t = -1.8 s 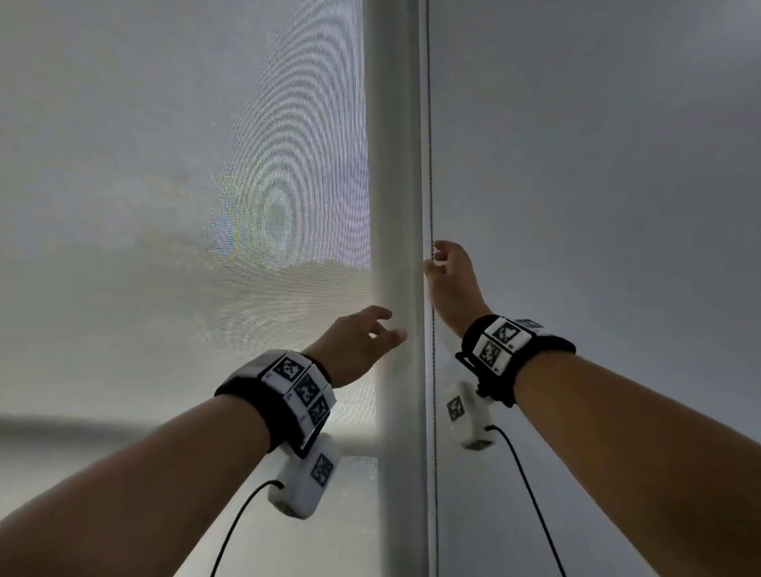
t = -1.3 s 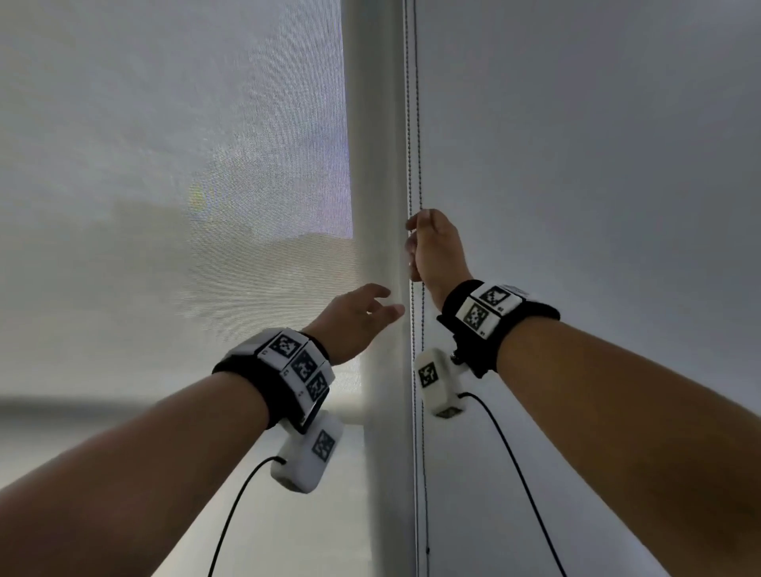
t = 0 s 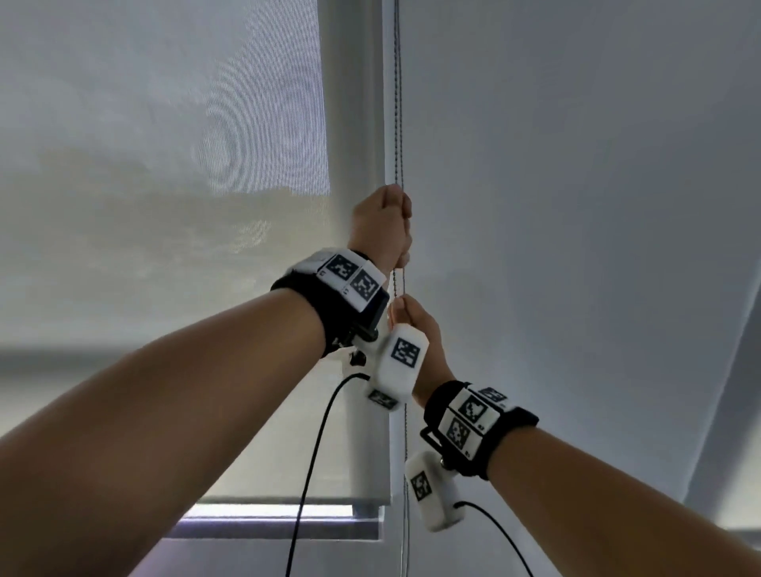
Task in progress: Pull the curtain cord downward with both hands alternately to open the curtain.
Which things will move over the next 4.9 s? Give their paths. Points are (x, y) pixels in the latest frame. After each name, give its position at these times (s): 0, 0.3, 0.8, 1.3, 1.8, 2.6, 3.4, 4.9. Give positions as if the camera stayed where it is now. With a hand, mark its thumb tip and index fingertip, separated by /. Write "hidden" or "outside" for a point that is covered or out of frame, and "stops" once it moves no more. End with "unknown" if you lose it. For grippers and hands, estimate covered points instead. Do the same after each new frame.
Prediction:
beaded curtain cord: (400, 283) (393, 288) (391, 280) (402, 283) (404, 302) (402, 285) (408, 284) (408, 300)
gray roller blind curtain: (194, 247) (195, 245) (187, 219) (178, 206) (195, 185) (196, 155) (193, 119) (195, 24)
left hand: (393, 207)/(408, 213) (390, 250)/(402, 253) (397, 342)/(405, 342) (376, 256)/(403, 273) (398, 216)/(428, 238) (411, 321)/(411, 336) (387, 227)/(422, 243) (407, 328)/(431, 346)
right hand: (394, 307)/(395, 327) (407, 312)/(389, 323) (389, 172)/(363, 186) (401, 222)/(397, 251) (394, 323)/(404, 354) (403, 164)/(372, 179) (404, 255)/(388, 289) (408, 196)/(406, 227)

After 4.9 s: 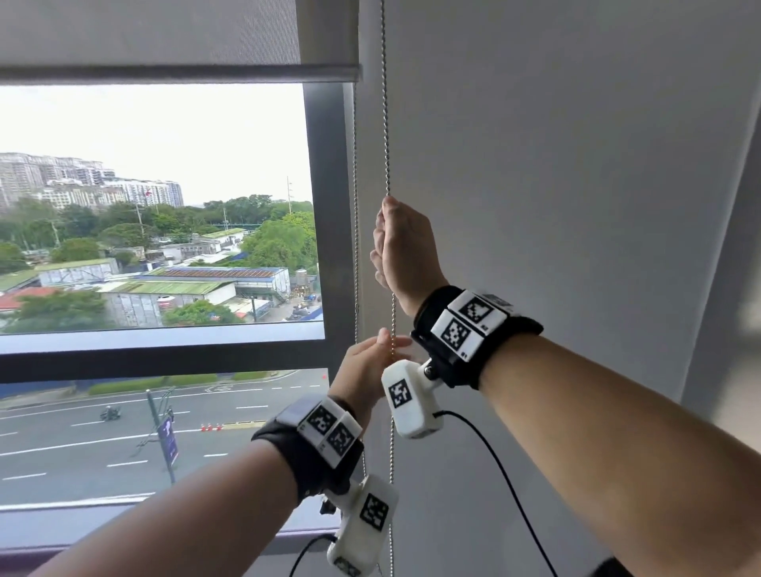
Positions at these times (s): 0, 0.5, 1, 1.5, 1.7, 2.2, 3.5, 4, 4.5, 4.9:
beaded curtain cord: (392, 303) (388, 299) (395, 312) (392, 304) (397, 316) (394, 312) (399, 320) (397, 313) (394, 335) (383, 309)
left hand: (392, 331)/(415, 348) (376, 219)/(414, 237) (387, 258)/(401, 255) (401, 347)/(404, 356) (396, 336)/(417, 352) (376, 234)/(415, 249) (406, 361)/(421, 379) (380, 237)/(416, 252) (389, 247)/(403, 272) (382, 335)/(395, 350)
right hand: (390, 204)/(388, 233) (389, 344)/(387, 374) (399, 337)/(388, 357) (393, 188)/(369, 210) (393, 197)/(385, 238) (394, 324)/(388, 356) (394, 207)/(393, 243) (392, 340)/(384, 363) (387, 365)/(381, 385) (394, 247)/(370, 252)

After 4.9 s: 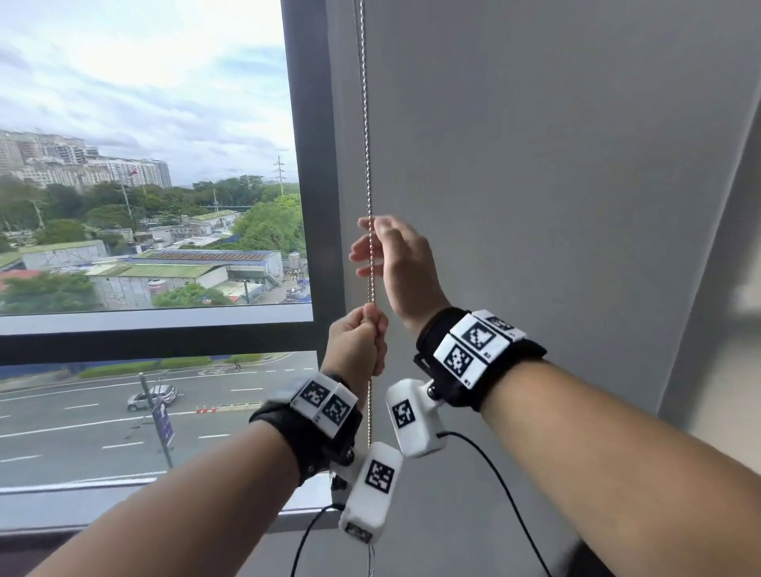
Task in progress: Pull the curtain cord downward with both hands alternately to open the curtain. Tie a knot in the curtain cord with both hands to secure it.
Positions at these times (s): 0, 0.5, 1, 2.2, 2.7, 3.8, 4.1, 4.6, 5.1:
beaded curtain cord: (372, 289) (385, 315) (391, 289) (357, 242) (355, 221) (353, 224) (354, 210) (360, 214) (362, 214)
left hand: (371, 316)/(383, 331) (389, 339)/(411, 352) (362, 187)/(402, 204) (361, 215)/(371, 219) (360, 228)/(370, 229) (354, 232)/(366, 242) (361, 232)/(376, 246) (363, 232)/(382, 225) (375, 224)/(374, 236)
right hand: (382, 223)/(358, 228) (374, 209)/(365, 245) (391, 297)/(393, 330) (368, 279)/(381, 262) (350, 259)/(350, 247) (391, 213)/(404, 232) (375, 198)/(353, 196) (354, 212)/(346, 222) (346, 218)/(361, 216)

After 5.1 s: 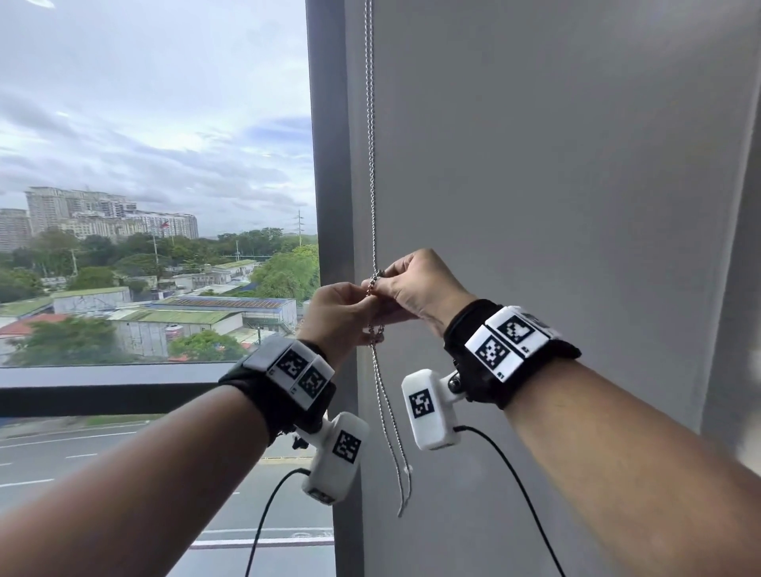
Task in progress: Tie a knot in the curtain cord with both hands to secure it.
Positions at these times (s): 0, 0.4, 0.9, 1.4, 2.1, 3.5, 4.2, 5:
beaded curtain cord: (375, 285) (378, 281) (378, 283) (364, 285) (369, 282) (381, 326) (387, 366) (360, 361)
left hand: (386, 295)/(385, 306) (378, 295)/(389, 302) (383, 279)/(383, 289) (386, 293)/(387, 289) (369, 287)/(369, 272) (385, 297)/(380, 309) (399, 345)/(398, 351) (365, 347)/(372, 360)
right hand: (360, 289)/(374, 287) (370, 282)/(381, 293) (379, 295)/(372, 299) (393, 299)/(391, 305) (408, 326)/(407, 344) (380, 340)/(372, 353) (386, 375)/(381, 395) (397, 412)/(426, 434)

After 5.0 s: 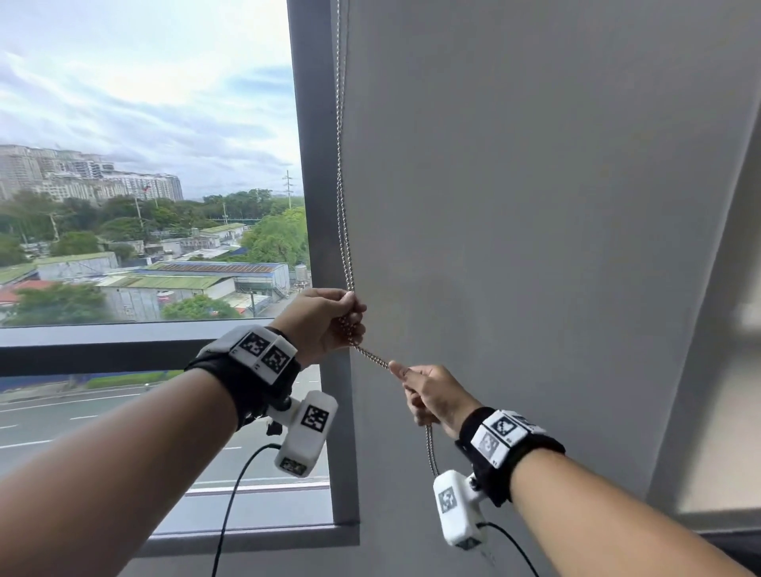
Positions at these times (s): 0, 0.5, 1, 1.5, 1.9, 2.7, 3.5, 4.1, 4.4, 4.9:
beaded curtain cord: (351, 312) (373, 287) (365, 278) (366, 285) (361, 278) (366, 277) (374, 270) (392, 268) (402, 271) (384, 307)
left hand: (356, 298)/(363, 310) (380, 300)/(386, 310) (376, 279)/(387, 294) (360, 309)/(373, 303) (360, 283)/(360, 297) (379, 302)/(380, 299) (333, 252)/(338, 254) (342, 281)/(332, 288) (321, 321)/(302, 337) (376, 312)/(379, 312)
right hand: (388, 363)/(418, 382) (390, 266)/(378, 269) (370, 272)/(353, 291) (362, 293)/(364, 300) (360, 283)/(363, 290) (351, 277)/(372, 279) (371, 288)/(384, 294) (397, 294)/(411, 303) (400, 301)/(416, 305) (377, 322)/(377, 312)

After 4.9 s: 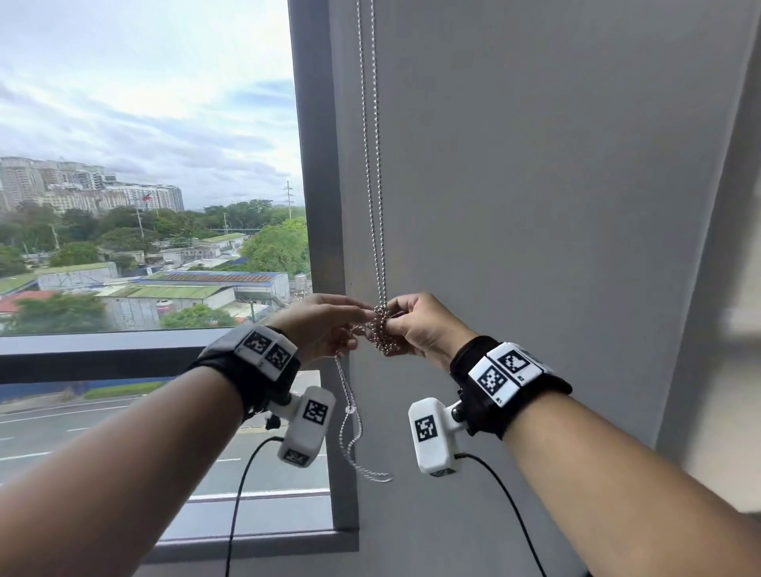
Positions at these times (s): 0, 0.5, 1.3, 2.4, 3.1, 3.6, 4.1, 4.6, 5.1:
beaded curtain cord: (380, 314) (373, 316) (367, 331) (381, 333) (389, 302) (386, 286) (379, 273) (381, 268) (368, 279)
left hand: (373, 319)/(376, 319) (357, 313)/(358, 325) (360, 333)/(363, 347) (372, 393)/(375, 411) (383, 254)/(395, 268) (402, 256)/(406, 265) (375, 288)/(392, 271) (390, 268)/(365, 254) (376, 279)/(365, 265)
right hand: (374, 328)/(374, 319) (372, 328)/(363, 324) (360, 320)/(356, 326) (373, 336)/(369, 354) (386, 320)/(397, 344) (370, 294)/(366, 301) (384, 287)/(391, 297) (384, 280)/(372, 267) (368, 297)/(352, 291)

